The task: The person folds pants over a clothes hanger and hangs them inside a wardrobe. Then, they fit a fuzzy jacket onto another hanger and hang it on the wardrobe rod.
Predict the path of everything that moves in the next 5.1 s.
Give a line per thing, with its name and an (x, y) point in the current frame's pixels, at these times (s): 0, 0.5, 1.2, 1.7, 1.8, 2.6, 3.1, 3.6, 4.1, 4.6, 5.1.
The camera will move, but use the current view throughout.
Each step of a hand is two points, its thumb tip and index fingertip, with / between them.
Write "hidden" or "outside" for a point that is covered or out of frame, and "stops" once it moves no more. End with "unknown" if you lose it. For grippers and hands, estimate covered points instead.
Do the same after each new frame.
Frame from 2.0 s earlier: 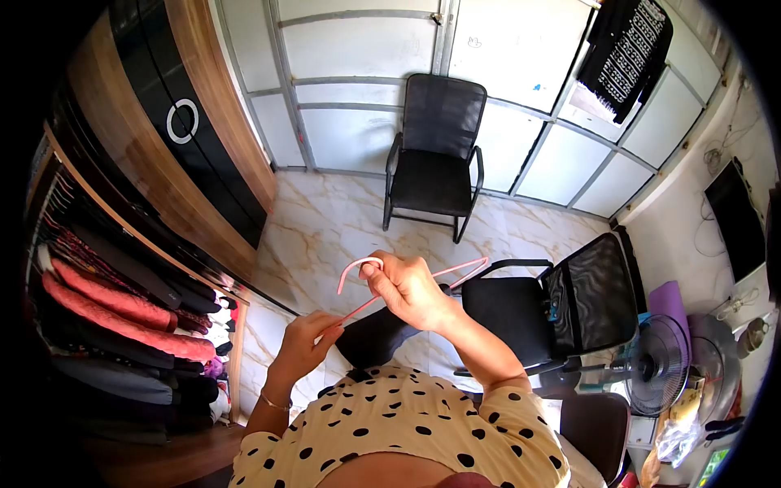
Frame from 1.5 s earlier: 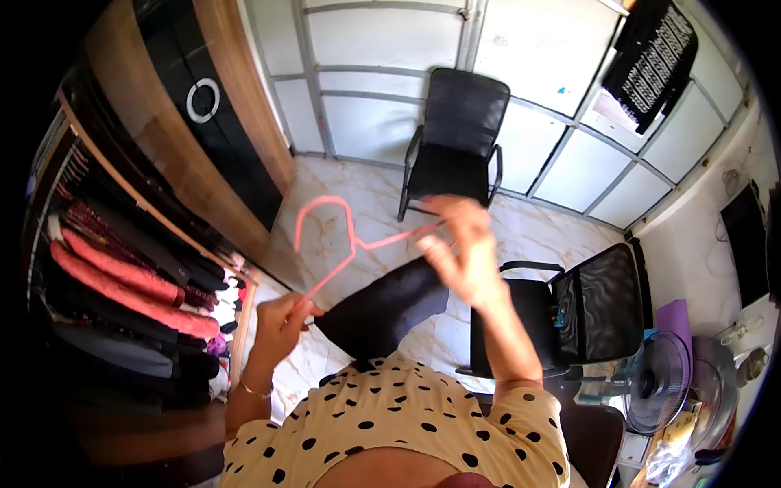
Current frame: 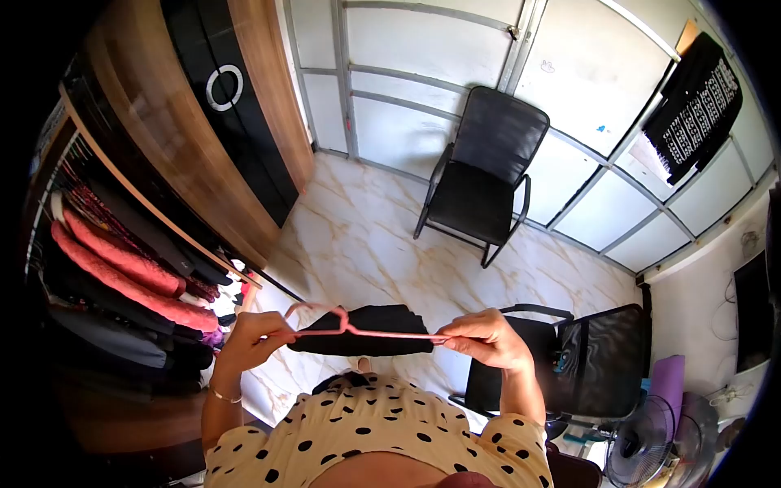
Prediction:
pink clothes hanger: (360, 332) (167, 399) (59, 320) hidden hidden (48, 283) (47, 280) (60, 247) (49, 233) (53, 230) (47, 238)
black pants: (362, 332) (281, 378) (133, 334) (109, 311) (109, 307) (125, 319) (118, 316) (129, 293) (104, 269) (113, 273) (112, 263)
pink fuzzy coat: (128, 287) (128, 287) (128, 287) (128, 287) (128, 287) (128, 287) (103, 240) (102, 230) (108, 235) (92, 233) (80, 233)
left hand: (291, 337)/(289, 338) (176, 358)/(175, 355) (83, 315)/(80, 304) (74, 280)/(78, 277) (74, 292)/(76, 294) (72, 287)/(68, 273) (70, 296)/(67, 279) (76, 253)/(74, 242) (48, 226)/(49, 219) (56, 237)/(55, 234) (74, 248)/(74, 250)
right hand: (446, 346)/(439, 338) (306, 397)/(295, 394) (90, 327)/(92, 332) (69, 284)/(69, 291) (69, 276)/(68, 283) (73, 300)/(73, 300) (89, 254)/(88, 244) (96, 240)/(96, 230) (101, 255)/(106, 254) (86, 246)/(86, 240) (66, 242)/(66, 241)

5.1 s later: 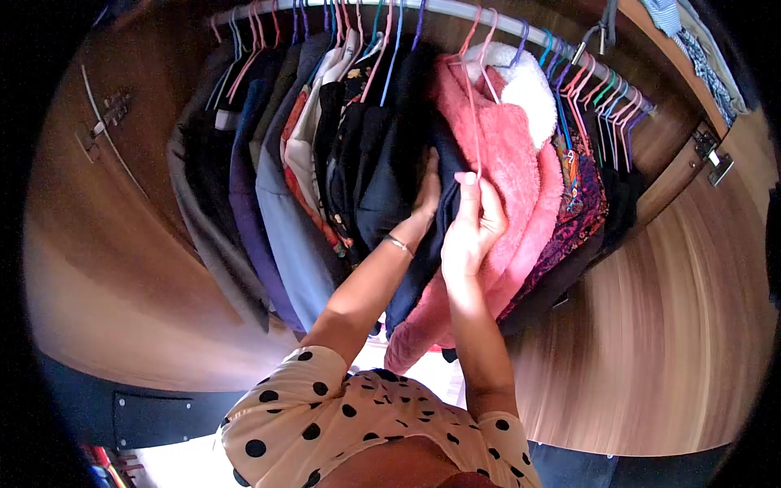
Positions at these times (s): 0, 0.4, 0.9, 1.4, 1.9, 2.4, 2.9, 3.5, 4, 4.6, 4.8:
pink clothes hanger: (471, 110) (473, 106) (480, 138) (541, 177) (560, 175) (560, 175) hidden hidden hidden hidden hidden
black pants: (433, 232) (440, 226) (445, 214) (397, 201) (397, 201) (397, 201) hidden hidden hidden hidden hidden
left hand: (436, 151)/(427, 139) (444, 130)/(433, 120) (436, 198)/(424, 182) (466, 204)/(462, 188) (432, 264)/(431, 243) (448, 481)/(457, 479) outside outside outside unknown
right hand: (468, 179)/(466, 169) (476, 182)/(468, 171) (483, 180)/(466, 179) (451, 220)/(476, 199) (428, 351)/(428, 342) outside/(501, 483) outside outside outside unknown

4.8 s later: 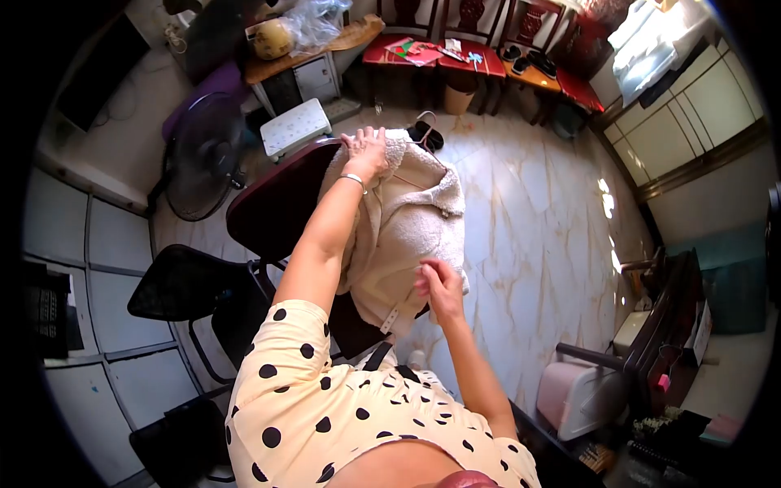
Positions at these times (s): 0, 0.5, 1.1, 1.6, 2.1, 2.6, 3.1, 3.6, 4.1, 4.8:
cream fuzzy jacket: (403, 226) (394, 254) (363, 333) (350, 421) (331, 487) outside outside outside outside outside
pink clothes hanger: (417, 152) (425, 250) (380, 376) outside outside outside outside outside outside outside
left hand: (383, 164)/(380, 131) (360, 273)/(354, 261) (350, 460)/(331, 479) outside outside outside outside outside outside outside
right hand: (425, 266)/(420, 262) (427, 241)/(444, 215) (402, 390)/(411, 387) outside outside outside outside outside outside outside

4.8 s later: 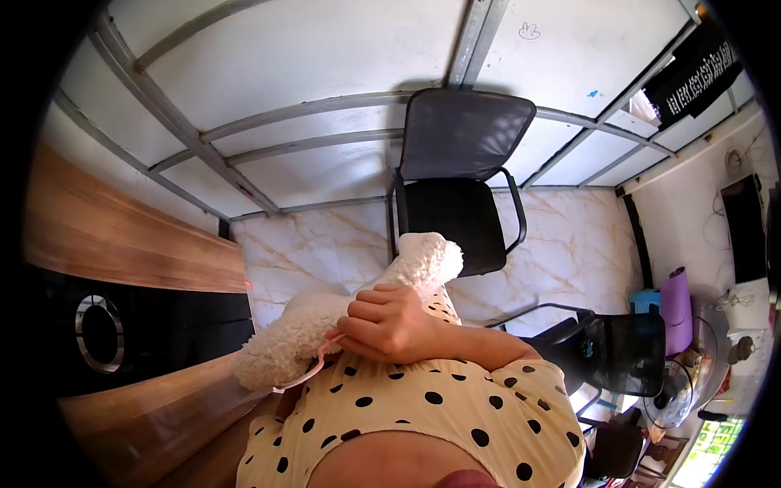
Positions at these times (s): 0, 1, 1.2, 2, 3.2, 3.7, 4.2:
cream fuzzy jacket: (342, 311) (303, 217) (308, 204) (361, 235) (378, 238) (386, 242) (371, 247)
pink clothes hanger: (330, 345) (345, 152) (370, 124) (400, 175) (429, 197) (456, 192) (413, 226)
left hand: (339, 324)/(332, 314) (326, 284)/(317, 278) (316, 287)/(308, 283) (365, 241)/(348, 238) (393, 266)/(388, 241) (376, 305)/(374, 281) (364, 263)/(337, 226)
right hand: (341, 337)/(353, 329) (352, 149)/(367, 155) (383, 114)/(393, 125) (365, 259)/(371, 218) (395, 261)/(401, 234) (454, 181)/(445, 195) (409, 224)/(400, 240)

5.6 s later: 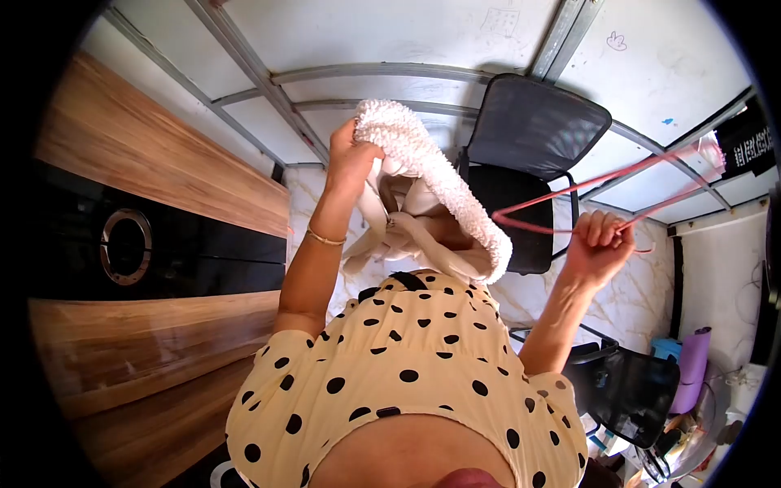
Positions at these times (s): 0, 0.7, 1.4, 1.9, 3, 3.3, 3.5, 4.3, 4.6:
cream fuzzy jacket: (421, 195) (405, 117) (376, 124) (348, 164) (385, 222) (363, 198) (375, 193) (375, 211) (370, 206)
pink clothes hanger: (604, 201) (393, 243) (364, 269) (402, 267) (424, 276) (425, 274) (426, 272) (422, 270) (420, 270)
left hand: (379, 148)/(384, 120) (354, 80)/(341, 37) (300, 112)/(311, 87) (240, 174)/(229, 164) (378, 181)/(358, 171) (325, 140)/(331, 126) (349, 172)/(359, 166) (383, 231)/(381, 229) (403, 227)/(410, 211)
right hand: (633, 222)/(616, 229) (422, 217)/(409, 200) (372, 235)/(369, 216) (427, 219)/(431, 215) (436, 245)/(445, 241) (449, 238)/(460, 238) (448, 235)/(455, 235) (450, 237)/(454, 233) (443, 241)/(448, 236)

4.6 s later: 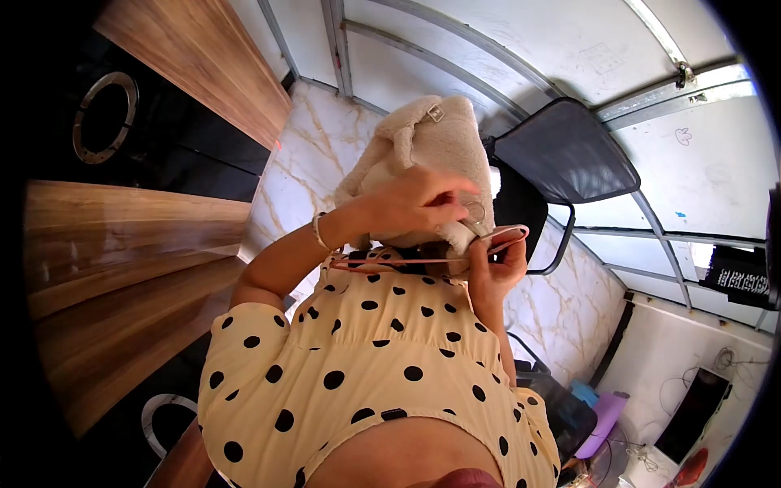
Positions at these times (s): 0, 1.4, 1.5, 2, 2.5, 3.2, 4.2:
cream fuzzy jacket: (425, 171) (437, 194) (443, 190) (488, 171) (467, 187) (493, 201) (500, 186)
pink clothes hanger: (445, 257) (454, 269) (464, 268) (475, 260) (466, 258) (468, 283) (496, 284)
left hand: (459, 213)/(471, 199) (391, 147)/(392, 148) (398, 130)/(406, 131) (542, 162)/(551, 154) (508, 160)/(504, 153) (522, 224)/(518, 218) (506, 207)/(504, 196)
right hand: (480, 238)/(489, 236) (501, 254)/(510, 250) (508, 252)/(516, 251) (508, 195)/(519, 190) (491, 206)/(505, 211) (513, 234)/(511, 218) (529, 247)/(533, 238)

